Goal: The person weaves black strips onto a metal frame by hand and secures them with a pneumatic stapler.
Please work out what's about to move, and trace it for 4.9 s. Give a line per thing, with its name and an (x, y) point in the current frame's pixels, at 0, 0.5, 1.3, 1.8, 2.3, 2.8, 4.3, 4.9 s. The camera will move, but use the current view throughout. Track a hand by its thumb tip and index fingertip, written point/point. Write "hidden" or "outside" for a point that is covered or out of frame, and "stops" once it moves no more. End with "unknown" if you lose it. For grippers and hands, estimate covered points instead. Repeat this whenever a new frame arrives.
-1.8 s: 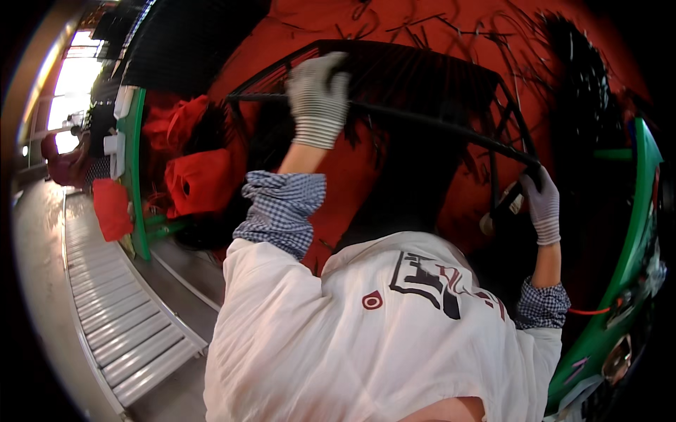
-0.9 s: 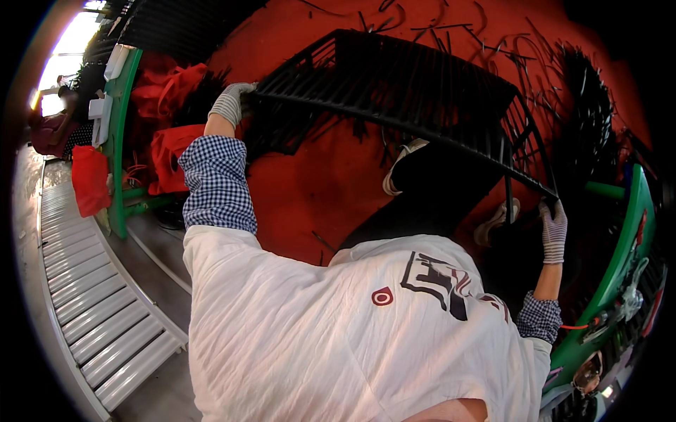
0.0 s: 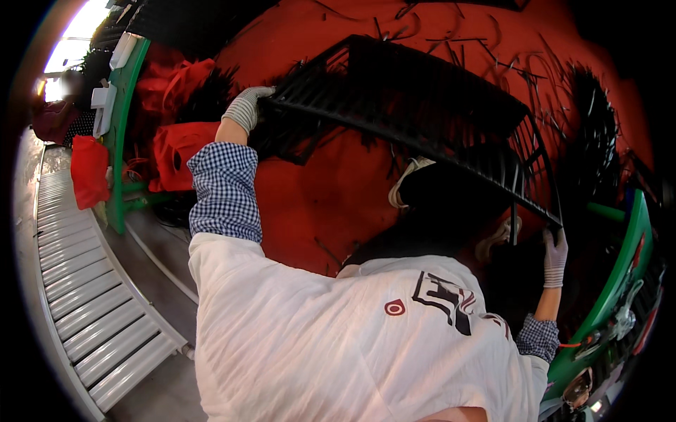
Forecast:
black metal frame with woven strips: (417, 110) (403, 105) (418, 102) (431, 108) (436, 110) (439, 114) (445, 120) (446, 120)
left hand: (271, 86)/(276, 89) (276, 89)/(285, 85) (289, 88)/(291, 82) (299, 79)/(276, 68) (312, 86)/(284, 66) (331, 90)/(303, 64) (373, 105)/(357, 72) (392, 119)/(379, 85)

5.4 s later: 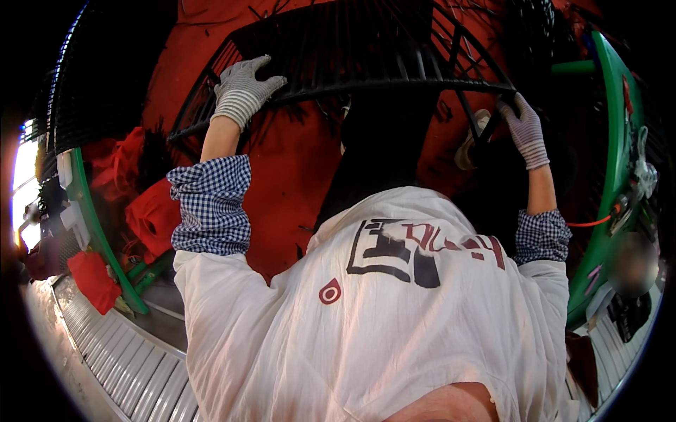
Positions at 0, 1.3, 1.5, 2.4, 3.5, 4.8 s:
black metal frame with woven strips: (338, 53) (337, 54) (338, 52) (341, 52) (342, 48) (360, 45)
left hand: (283, 82)/(262, 60) (278, 70)/(271, 59) (277, 83)/(283, 73) (285, 89)/(295, 80) (290, 92)/(316, 72) (372, 89)/(381, 66)

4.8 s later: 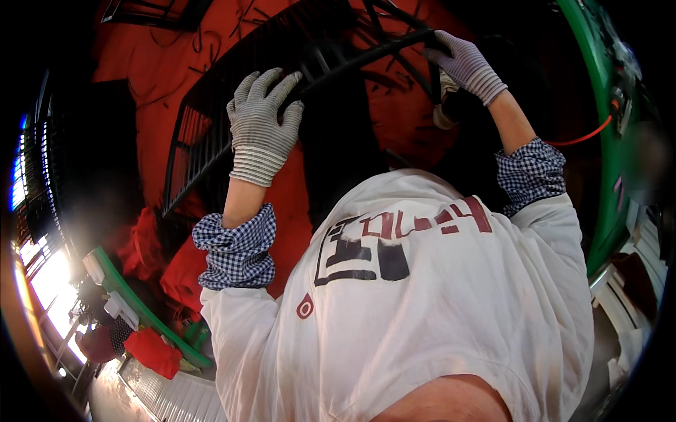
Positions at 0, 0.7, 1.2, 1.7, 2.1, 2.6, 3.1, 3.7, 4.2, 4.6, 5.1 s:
black metal frame with woven strips: (269, 70) (264, 64) (270, 59) (278, 52) (286, 48) (292, 41) (282, 43) (275, 73) (264, 69) (270, 57) (275, 52)
left hand: (296, 104)/(294, 79) (323, 91)/(319, 65) (347, 81)/(343, 55) (368, 65)/(365, 33) (365, 63)/(367, 43) (362, 60)/(364, 42) (337, 60)/(348, 37) (322, 68)/(331, 44) (336, 64)/(337, 41) (350, 68)/(346, 48) (356, 65)/(350, 47)
right hand: (424, 53)/(424, 42) (417, 54)/(419, 43) (416, 52)/(418, 43) (414, 55)/(415, 45) (411, 52)/(413, 42) (413, 28)/(408, 39) (394, 28)/(397, 49) (387, 45)/(380, 54) (391, 55)/(396, 54) (396, 61)/(398, 59) (397, 62)/(397, 60)

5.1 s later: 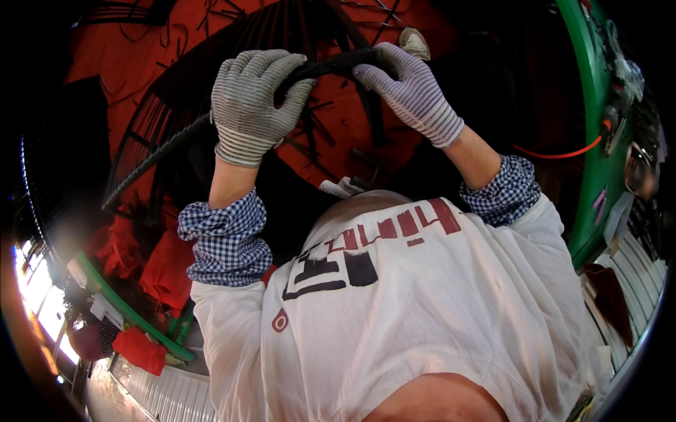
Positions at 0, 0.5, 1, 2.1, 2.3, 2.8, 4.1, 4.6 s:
left hand: (306, 79)/(299, 60) (309, 78)/(302, 59) (313, 79)/(301, 57) (322, 73)/(317, 53) (318, 76)/(316, 55) (320, 75)/(302, 57) (322, 77)/(317, 49) (322, 73)/(316, 49)

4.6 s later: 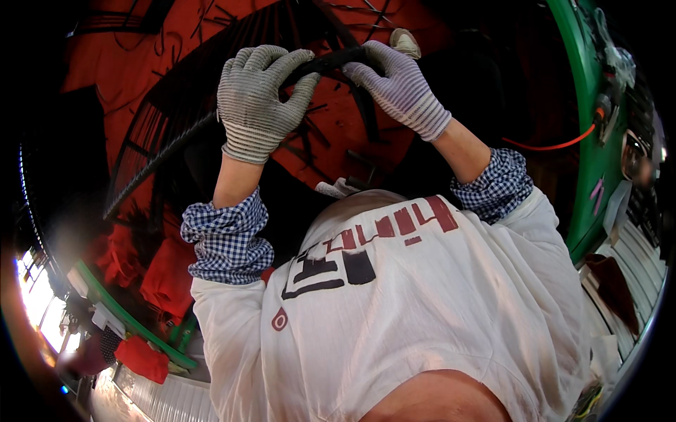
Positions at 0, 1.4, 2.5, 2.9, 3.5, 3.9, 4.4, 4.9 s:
left hand: (312, 76)/(305, 53) (299, 73)/(292, 57) (298, 72)/(295, 54) (296, 72)/(291, 55) (294, 73)/(291, 55) (270, 64)/(279, 53) (258, 61)/(269, 51) (257, 61)/(268, 51)

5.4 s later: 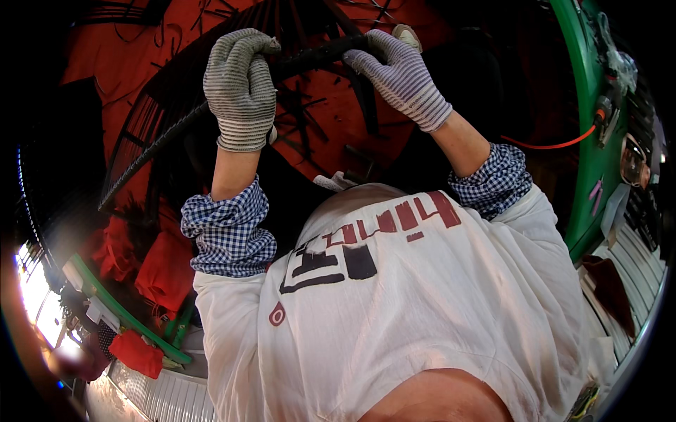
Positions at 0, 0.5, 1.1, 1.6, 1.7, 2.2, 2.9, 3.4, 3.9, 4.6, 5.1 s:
black metal frame with woven strips: (207, 68) (209, 66) (211, 68) (207, 66) (207, 66) (203, 68) (198, 73) (188, 97) (184, 98) (188, 94) (208, 66)
left hand: (256, 53)/(269, 42) (240, 53)/(252, 43) (215, 54)/(226, 43) (275, 72)/(263, 55) (277, 74)/(267, 54) (282, 74)/(275, 53) (279, 74)/(275, 55) (288, 70)/(282, 52) (290, 70)/(281, 51) (287, 72)/(281, 53) (277, 75)/(274, 55)
right hand: (343, 59)/(352, 53) (344, 59)/(352, 52) (345, 58)/(354, 52) (344, 55)/(353, 50) (345, 56)/(353, 49) (347, 55)/(353, 46) (352, 55)/(356, 51) (368, 51)/(367, 49) (369, 51)/(368, 46) (365, 53)/(365, 49) (351, 54)/(355, 54)

